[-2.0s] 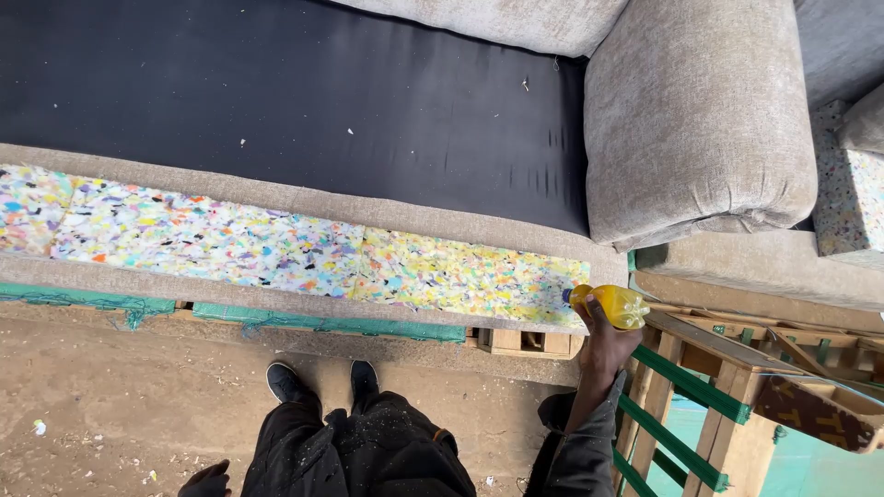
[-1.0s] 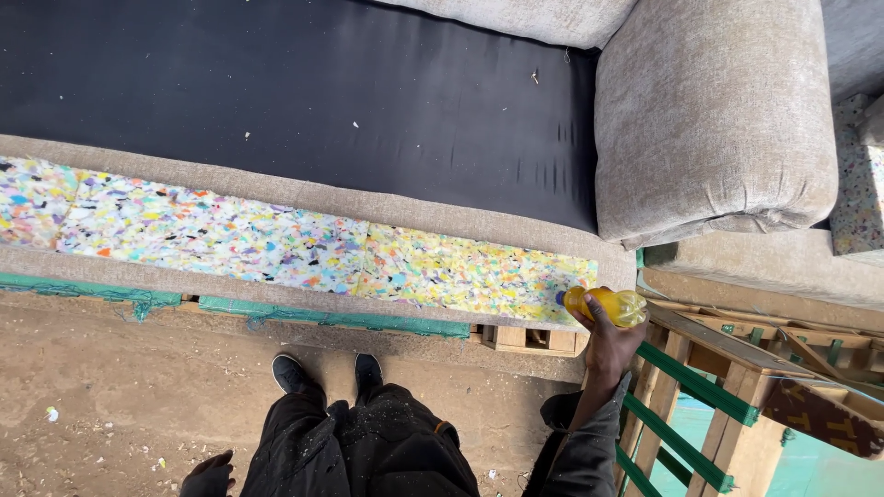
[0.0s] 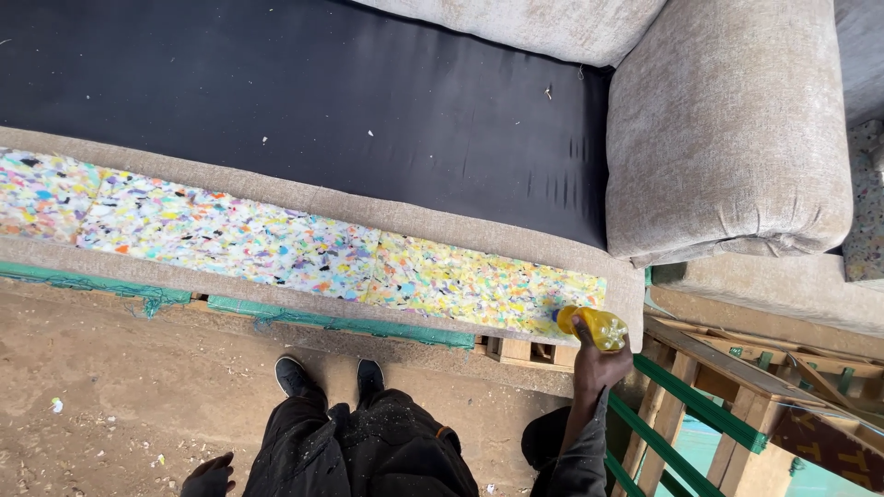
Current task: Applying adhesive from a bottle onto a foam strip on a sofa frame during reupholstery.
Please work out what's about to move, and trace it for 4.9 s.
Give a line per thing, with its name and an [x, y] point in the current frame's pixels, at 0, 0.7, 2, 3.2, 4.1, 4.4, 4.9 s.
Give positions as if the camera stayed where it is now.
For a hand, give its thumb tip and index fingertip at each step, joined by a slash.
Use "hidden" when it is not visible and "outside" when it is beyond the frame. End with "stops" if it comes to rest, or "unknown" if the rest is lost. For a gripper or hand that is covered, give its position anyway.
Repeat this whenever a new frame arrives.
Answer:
plastic bottle of yellow adhesive: [594, 327] [562, 293] [380, 240] [276, 199] [328, 215] [301, 209] [127, 169]
left hand: [233, 459]/[231, 453] [241, 443]/[244, 434] [129, 436]/[123, 443] [95, 261]/[31, 190] [95, 258]/[27, 185] [84, 259]/[25, 185] [58, 258]/[8, 178]
right hand: [578, 317]/[603, 315] [543, 286]/[569, 283] [350, 235]/[392, 236] [257, 194]/[297, 193] [304, 206]/[342, 210] [276, 201]/[315, 205] [101, 161]/[149, 160]

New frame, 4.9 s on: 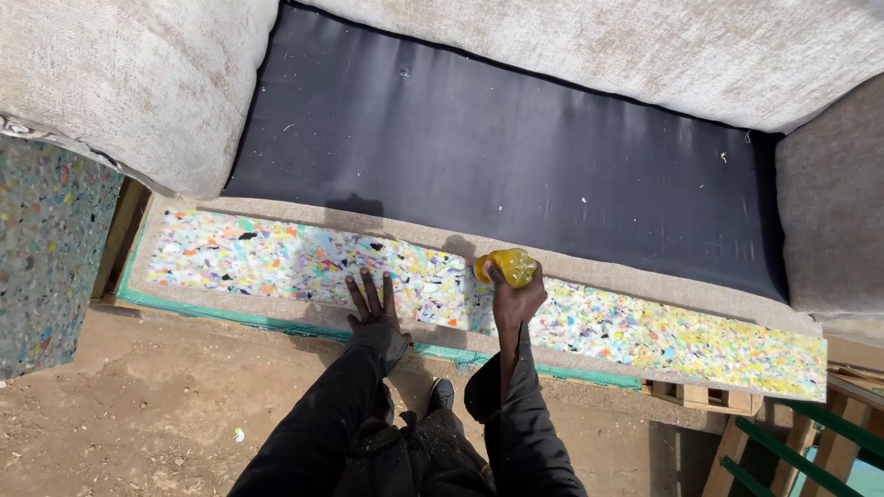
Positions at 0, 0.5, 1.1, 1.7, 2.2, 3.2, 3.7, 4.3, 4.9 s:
plastic bottle of yellow adhesive: [507, 268] [479, 257] [460, 249] [488, 256] [559, 277] [666, 301] [677, 302] [695, 361] [637, 362]
left hand: [415, 336]/[389, 272] [412, 341]/[390, 276] [390, 320]/[389, 277] [389, 322]/[387, 276] [398, 318]/[387, 275] [410, 328]/[390, 272] [406, 327]/[382, 275] [416, 323]/[392, 273] [418, 322]/[393, 272]
right hand: [489, 262]/[520, 258] [457, 259]/[487, 251] [439, 246]/[467, 242] [469, 256]/[498, 252] [535, 273]/[568, 273] [636, 292]/[669, 296] [655, 293]/[688, 298] [675, 348]/[702, 351] [620, 351]/[646, 356]

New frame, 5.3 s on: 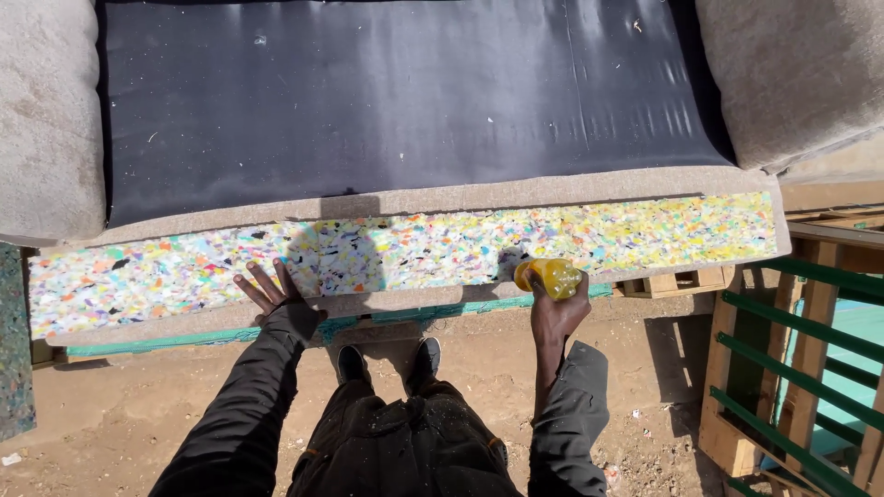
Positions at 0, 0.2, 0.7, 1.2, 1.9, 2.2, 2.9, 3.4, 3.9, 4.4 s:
plastic bottle of yellow adhesive: [550, 277] [547, 284] [552, 280] [536, 311] [380, 285] [381, 280] [333, 284] [338, 286] [327, 282] [341, 285]
left hand: [332, 300]/[276, 258] [329, 303]/[274, 261] [327, 311]/[276, 261] [328, 319]/[275, 260] [318, 332]/[282, 264] [299, 315]/[282, 269] [315, 319]/[301, 271] [303, 326]/[292, 271] stops
right hand: [526, 272]/[557, 268] [525, 278]/[554, 273] [529, 269]/[563, 270] [535, 300]/[547, 307] [356, 287]/[396, 268] [346, 280]/[387, 269] [301, 284]/[337, 272] [305, 282]/[339, 271] [295, 279]/[330, 269] [311, 283]/[346, 275]

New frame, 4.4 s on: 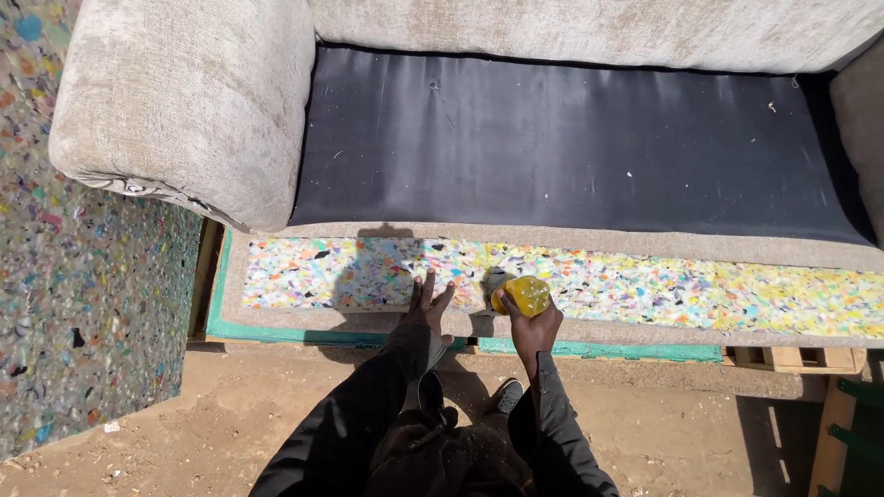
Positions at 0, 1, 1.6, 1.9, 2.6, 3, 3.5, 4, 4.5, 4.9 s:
plastic bottle of yellow adhesive: [522, 295] [597, 313] [605, 314] [598, 306] [595, 318] [648, 322] [665, 325] [702, 328] [733, 333] [766, 332]
right hand: [498, 290]/[524, 287] [569, 302]/[592, 307] [582, 302]/[606, 307] [579, 298]/[604, 301] [581, 306]/[602, 308] [624, 310]/[649, 316] [644, 313]/[665, 320] [686, 314]/[708, 324] [712, 319]/[736, 326] [739, 318]/[768, 325]

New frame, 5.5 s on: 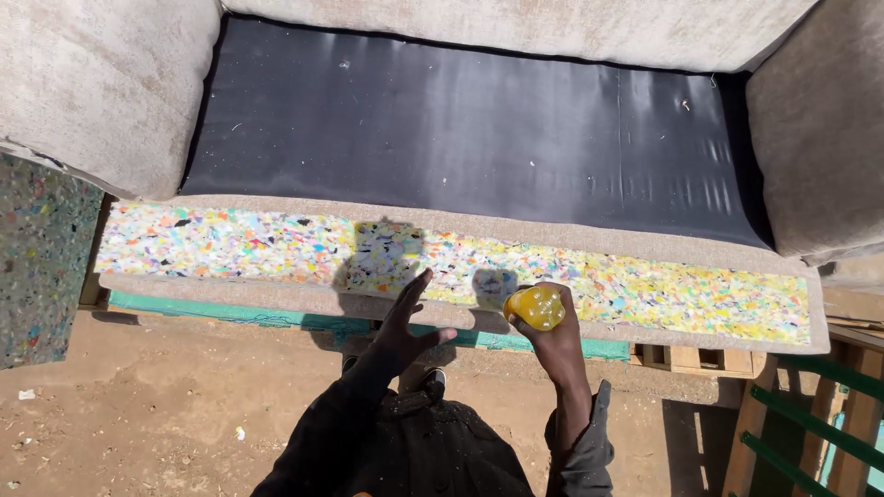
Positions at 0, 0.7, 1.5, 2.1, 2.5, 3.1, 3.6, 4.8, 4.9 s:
plastic bottle of yellow adhesive: [536, 306] [352, 228] [329, 243] [423, 297] [430, 264] [432, 252] [404, 242] [338, 243] [370, 220]
left hand: [451, 334]/[429, 270] [372, 234]/[352, 221] [351, 250]/[327, 236] [445, 304]/[424, 280] [412, 284]/[392, 245] [337, 307]/[307, 243] [331, 299]/[303, 241] stops
right hand: [507, 319]/[536, 289] [540, 386]/[549, 373] [534, 393]/[539, 379] [440, 321]/[440, 289] [411, 277]/[437, 249] [403, 246]/[439, 252] [375, 240]/[416, 234] [328, 237]/[350, 230] [354, 221]/[373, 218]

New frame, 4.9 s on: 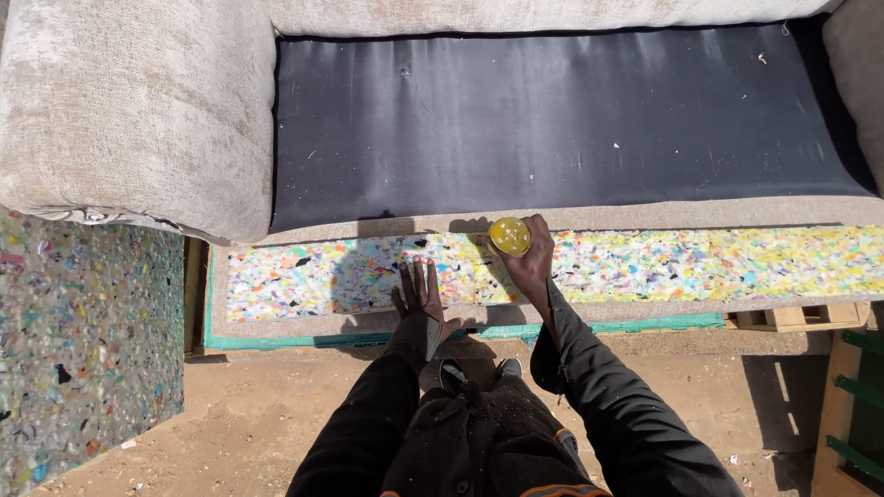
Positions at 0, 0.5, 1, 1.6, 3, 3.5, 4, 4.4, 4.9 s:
plastic bottle of yellow adhesive: [508, 236] [566, 254] [572, 264] [548, 269] [609, 264] [568, 286] [584, 268] [615, 290] [635, 273]
right hand: [491, 240]/[512, 233] [541, 256]/[565, 257] [544, 274]/[575, 255] [538, 269]/[558, 252] [583, 268]/[611, 256] [554, 284]/[577, 270] [569, 274]/[590, 261] [601, 292]/[622, 278] [622, 274]/[637, 265]

